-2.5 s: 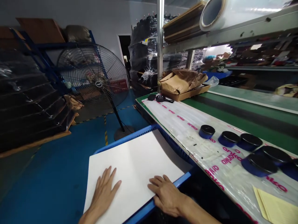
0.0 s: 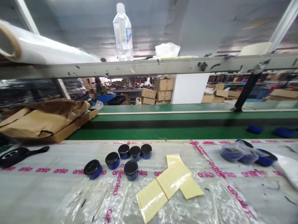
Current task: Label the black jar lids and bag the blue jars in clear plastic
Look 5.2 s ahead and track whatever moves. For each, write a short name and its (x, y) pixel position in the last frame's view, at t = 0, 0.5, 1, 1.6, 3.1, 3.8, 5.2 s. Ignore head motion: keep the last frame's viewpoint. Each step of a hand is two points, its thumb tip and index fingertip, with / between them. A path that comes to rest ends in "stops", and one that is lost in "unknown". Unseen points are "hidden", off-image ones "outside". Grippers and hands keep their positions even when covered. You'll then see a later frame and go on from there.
blue jar with black lid: (146, 151) (146, 151) (146, 151) (152, 152) stops
blue jar with black lid: (131, 170) (131, 170) (131, 170) (128, 175) (122, 180) (127, 173) (125, 176)
yellow label sheet with red line: (163, 189) (163, 189) (162, 190) (163, 188) (163, 188) (163, 188) (162, 195)

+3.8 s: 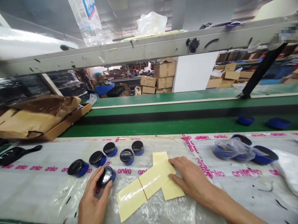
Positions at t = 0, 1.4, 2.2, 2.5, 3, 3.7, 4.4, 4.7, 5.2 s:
blue jar with black lid: (138, 147) (138, 147) (138, 147) (138, 147) (138, 147) (138, 147) (144, 149) stops
yellow label sheet with red line: (144, 187) (143, 194) stops
left hand: (110, 181)/(103, 170) (163, 171)/(166, 161) (149, 173)/(151, 175) (141, 176)/(146, 175) (138, 175)/(143, 173) (135, 155)/(134, 134) (143, 156)/(138, 135) (143, 157)/(140, 135) (143, 158)/(137, 136)
right hand: (174, 175)/(168, 164) (169, 161)/(170, 164) (150, 156)/(149, 159) (138, 173)/(140, 175) (134, 172)/(139, 178) (148, 139)/(146, 142) (147, 141)/(145, 144) (147, 141)/(145, 144) (148, 143)/(146, 146)

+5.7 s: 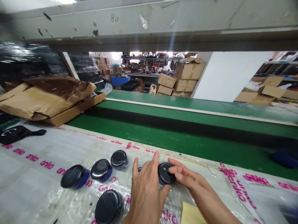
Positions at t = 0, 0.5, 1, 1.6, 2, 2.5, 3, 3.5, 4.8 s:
blue jar with black lid: (139, 174) (139, 174) (139, 174) (139, 174) (139, 174) (139, 174) (139, 174) (139, 174) (143, 180)
left hand: (162, 185)/(160, 152) (162, 185)/(160, 152) (162, 177)/(162, 153) (167, 180)/(173, 162) (157, 173)/(157, 156) (144, 166)/(140, 151) unknown
right hand: (175, 171)/(169, 172) (175, 171)/(169, 174) (174, 172)/(169, 174) (178, 173)/(169, 172) (189, 176)/(180, 162) (184, 185)/(170, 167) (168, 183)/(164, 162) outside (150, 187)/(145, 177)

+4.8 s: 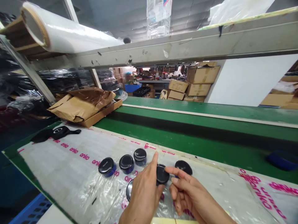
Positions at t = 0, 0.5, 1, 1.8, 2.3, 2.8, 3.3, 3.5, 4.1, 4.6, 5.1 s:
right hand: (171, 175)/(165, 170) (168, 178)/(163, 173) (166, 180)/(162, 174) (166, 181)/(163, 174) (166, 178)/(163, 174) (167, 180)/(163, 174) (168, 180)/(163, 174) (169, 180)/(163, 176) (172, 183)/(164, 175) (173, 187)/(164, 174) (170, 187)/(165, 174)

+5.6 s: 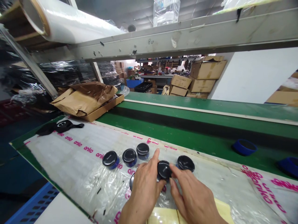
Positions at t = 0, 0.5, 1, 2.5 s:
blue jar with black lid: (133, 182) (133, 182) (133, 182) (128, 200)
left hand: (158, 181)/(158, 150) (158, 181)/(157, 149) (147, 182)/(141, 155) (137, 209)/(140, 199)
right hand: (174, 180)/(169, 166) (175, 177)/(169, 162) (176, 181)/(167, 164) (142, 197)/(141, 188)

